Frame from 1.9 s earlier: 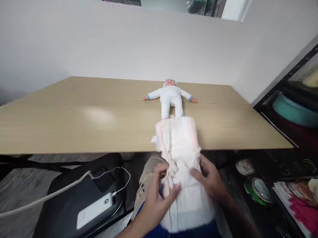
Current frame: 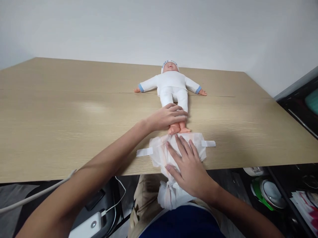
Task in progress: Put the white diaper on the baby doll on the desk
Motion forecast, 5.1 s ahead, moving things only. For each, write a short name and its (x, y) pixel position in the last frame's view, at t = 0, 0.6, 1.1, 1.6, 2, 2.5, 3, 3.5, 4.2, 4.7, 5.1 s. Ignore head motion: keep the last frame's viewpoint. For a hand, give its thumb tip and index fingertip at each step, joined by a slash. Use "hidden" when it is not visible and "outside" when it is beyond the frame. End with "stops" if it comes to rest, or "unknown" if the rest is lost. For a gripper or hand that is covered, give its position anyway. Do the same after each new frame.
white diaper: (175, 165) (176, 159) (171, 125) (167, 116) (169, 114) (169, 114) (169, 114) (168, 114) (169, 97) (168, 89) (168, 102)
baby doll in white outfit: (172, 89) (168, 72) (175, 71) (173, 70) (168, 71) (169, 85) (169, 87) (168, 100) stops
left hand: (179, 124)/(186, 124) (185, 94)/(187, 83) (183, 82)/(184, 69) (180, 79)/(181, 67) (182, 91)/(184, 81) (156, 112)/(161, 107) (148, 120)/(159, 119) (149, 120)/(160, 117) (159, 92)/(159, 92) (162, 73)/(163, 80) (161, 81)/(153, 93)
right hand: (166, 166)/(166, 144) (161, 139)/(161, 123) (160, 105)/(160, 98) (164, 98)/(164, 97) (183, 101)/(191, 87) (190, 108)/(181, 105) (191, 116)/(182, 119) (184, 123)/(179, 113) (183, 94)/(179, 94) unknown

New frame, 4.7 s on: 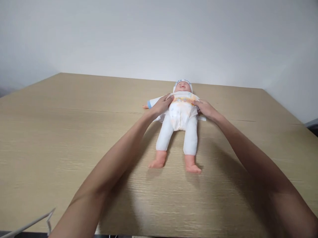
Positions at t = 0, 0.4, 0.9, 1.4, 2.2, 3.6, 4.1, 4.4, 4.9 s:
white diaper: (181, 111) (180, 128) (181, 130) (180, 134) (179, 135) (181, 135) (177, 139) (177, 135) (180, 135)
left hand: (175, 96)/(175, 101) (174, 106)/(164, 117) (178, 107)/(177, 105) (197, 125)/(193, 118) (194, 127)/(193, 118) (154, 132)/(148, 133) (154, 122)/(142, 131) (163, 116)/(154, 126) (170, 107)/(167, 120)

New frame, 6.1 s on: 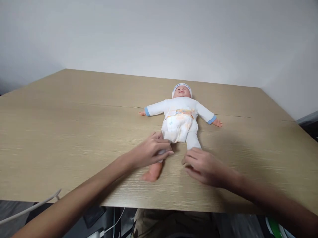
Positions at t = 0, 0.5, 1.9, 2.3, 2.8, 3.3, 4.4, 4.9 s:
left hand: (173, 155)/(168, 156) (175, 140)/(167, 145) (175, 140)/(172, 138) (176, 139)/(176, 138) (179, 138)/(177, 138) (179, 136)/(178, 137) (164, 128)/(160, 129) (164, 111)/(159, 105)
right hand: (186, 167)/(187, 169) (183, 148)/(181, 141) (187, 141)/(189, 141) (184, 143)/(187, 142) (184, 141)/(184, 142) (185, 140)/(183, 137) (198, 139)/(199, 136) (197, 114)/(198, 111)

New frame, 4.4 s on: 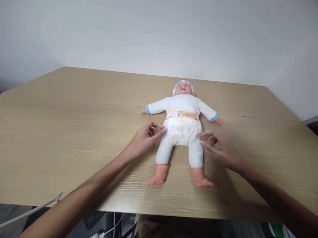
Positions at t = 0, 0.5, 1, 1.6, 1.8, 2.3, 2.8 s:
white diaper: (182, 128) (182, 128) (187, 133) outside outside outside outside
baby doll in white outfit: (182, 116) (182, 117) (186, 122) outside outside outside outside
left hand: (165, 129)/(161, 130) (165, 111)/(160, 104) (170, 114)/(162, 112) outside outside outside outside
right hand: (201, 141)/(201, 137) (199, 114)/(200, 111) (201, 115)/(203, 111) (252, 220)/(231, 186) outside outside/(196, 221) outside

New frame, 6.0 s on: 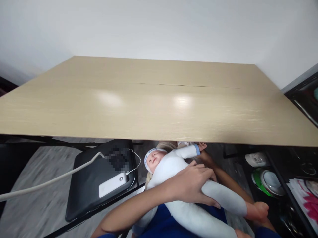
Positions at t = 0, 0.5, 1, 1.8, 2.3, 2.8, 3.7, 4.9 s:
baby doll in white outfit: (181, 182) (181, 182) (182, 183) (179, 190) (186, 204) (192, 141) (185, 118) (182, 87)
left hand: (224, 210)/(215, 187) (224, 214)/(219, 188) (220, 211)/(218, 187) (152, 190)/(150, 186) (145, 205)/(146, 188) (166, 127)/(165, 118) (162, 104)/(160, 103) (158, 81)/(157, 76)

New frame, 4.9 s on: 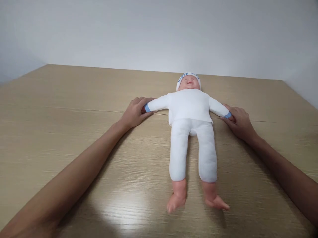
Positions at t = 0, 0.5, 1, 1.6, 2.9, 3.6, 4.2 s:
baby doll in white outfit: (191, 118) (189, 111) (196, 119) (196, 119) (196, 119) (196, 119) (194, 117)
left hand: (155, 111)/(154, 100) (147, 114)/(147, 104) outside outside outside (166, 169)/(193, 151) (204, 172)/(210, 168)
right hand: (222, 117)/(222, 105) (227, 121)/(227, 107) outside outside/(219, 226) outside outside/(182, 207) outside/(180, 211)

